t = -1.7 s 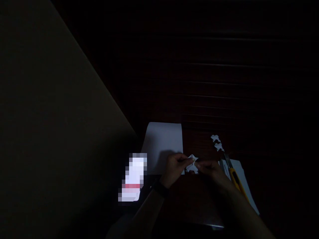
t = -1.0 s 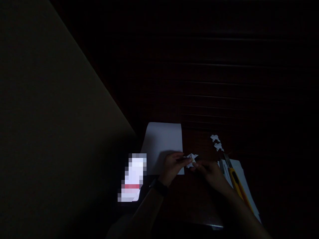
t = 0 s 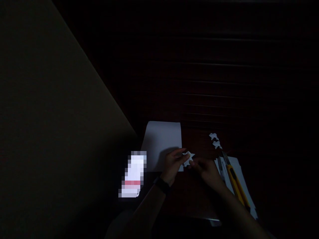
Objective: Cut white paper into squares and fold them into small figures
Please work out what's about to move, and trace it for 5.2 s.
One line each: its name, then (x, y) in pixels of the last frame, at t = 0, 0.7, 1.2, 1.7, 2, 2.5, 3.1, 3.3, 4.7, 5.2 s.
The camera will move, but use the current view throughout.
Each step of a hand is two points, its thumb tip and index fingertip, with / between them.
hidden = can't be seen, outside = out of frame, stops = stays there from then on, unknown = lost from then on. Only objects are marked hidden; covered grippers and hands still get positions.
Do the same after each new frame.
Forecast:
small folded white paper figure: (189, 159) (193, 202) (189, 238) (201, 234) outside outside (201, 235) (201, 235) (196, 234) (197, 236)
left hand: (189, 156)/(187, 149) (196, 203)/(191, 187) outside/(188, 210) outside/(196, 231) outside/(197, 236) outside outside outside outside/(189, 229) outside/(189, 231)
right hand: (193, 162)/(190, 166) (203, 212)/(199, 199) outside outside/(206, 235) outside outside outside outside/(204, 238) outside/(199, 237) outside

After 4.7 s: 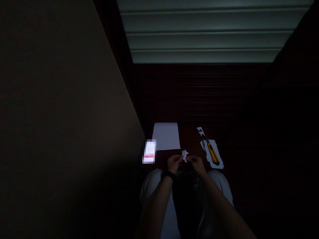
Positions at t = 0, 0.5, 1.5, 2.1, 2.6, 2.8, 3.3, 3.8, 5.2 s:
small folded white paper figure: (184, 156) (185, 157) (183, 156) (186, 157) (186, 158) (188, 160) (186, 160) (186, 161) (188, 164)
left hand: (183, 156)/(182, 156) (184, 157)/(182, 158) (184, 157)/(181, 156) (184, 157)/(183, 156) (186, 159)/(184, 158) (187, 161)/(185, 160) (189, 165)/(186, 161) (189, 166)/(185, 162) (191, 167)/(187, 158)
right hand: (188, 158)/(186, 159) (188, 161)/(186, 163) (187, 161)/(185, 162) (187, 159)/(188, 163) (190, 157)/(192, 151) (189, 159)/(190, 153) (188, 160)/(188, 156) (189, 159)/(189, 156) (190, 159)/(191, 156)

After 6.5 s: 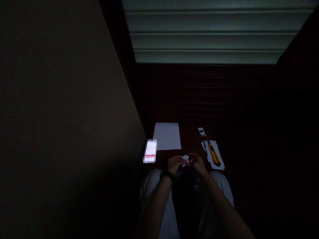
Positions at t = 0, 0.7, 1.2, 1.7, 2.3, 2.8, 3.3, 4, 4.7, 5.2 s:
small folded white paper figure: (185, 160) (187, 154) (183, 133) (184, 130) stops
left hand: (187, 161)/(184, 158) (186, 157)/(185, 152) (182, 134)/(182, 131) (181, 132)/(185, 130) (182, 132)/(184, 128) (182, 132)/(184, 129) (184, 132)/(184, 131) stops
right hand: (187, 163)/(188, 155) (189, 157)/(189, 149) (184, 134)/(183, 133) (186, 130)/(185, 131) (186, 132)/(185, 130) (186, 131)/(185, 130) stops

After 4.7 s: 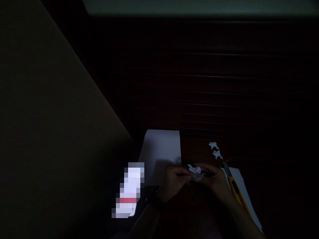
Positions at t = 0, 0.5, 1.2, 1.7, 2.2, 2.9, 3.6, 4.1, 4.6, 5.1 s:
left hand: (193, 177)/(194, 175) (193, 177)/(194, 172) (193, 176)/(193, 174) (195, 177)/(194, 172) (194, 176)/(195, 173) (194, 174)/(195, 181) (190, 167)/(192, 173) (195, 172)/(196, 179) (193, 169)/(193, 180) (191, 167)/(192, 182)
right hand: (196, 177)/(195, 168) (196, 175)/(194, 171) (194, 175)/(193, 177) (195, 177)/(200, 168) (193, 183)/(193, 168) (197, 175)/(198, 165) (198, 169)/(198, 164) (198, 172)/(196, 168) (197, 171)/(197, 181) (195, 171)/(198, 182)

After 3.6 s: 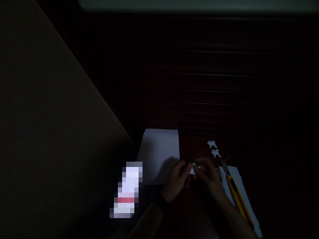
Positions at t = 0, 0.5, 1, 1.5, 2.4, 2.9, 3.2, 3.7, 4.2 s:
left hand: (190, 165)/(191, 171) (194, 170)/(196, 177) (192, 167)/(192, 178) (190, 165)/(191, 180) (191, 165)/(195, 174) (191, 165)/(193, 177) (186, 162)/(189, 176) (187, 162)/(190, 163) (190, 164)/(189, 157)
right hand: (197, 167)/(197, 162) (197, 170)/(195, 166) (196, 169)/(196, 179) (194, 169)/(197, 180) (196, 169)/(195, 178) (195, 169)/(195, 180) (194, 173)/(195, 160) (197, 168)/(197, 161) (198, 166)/(198, 159)

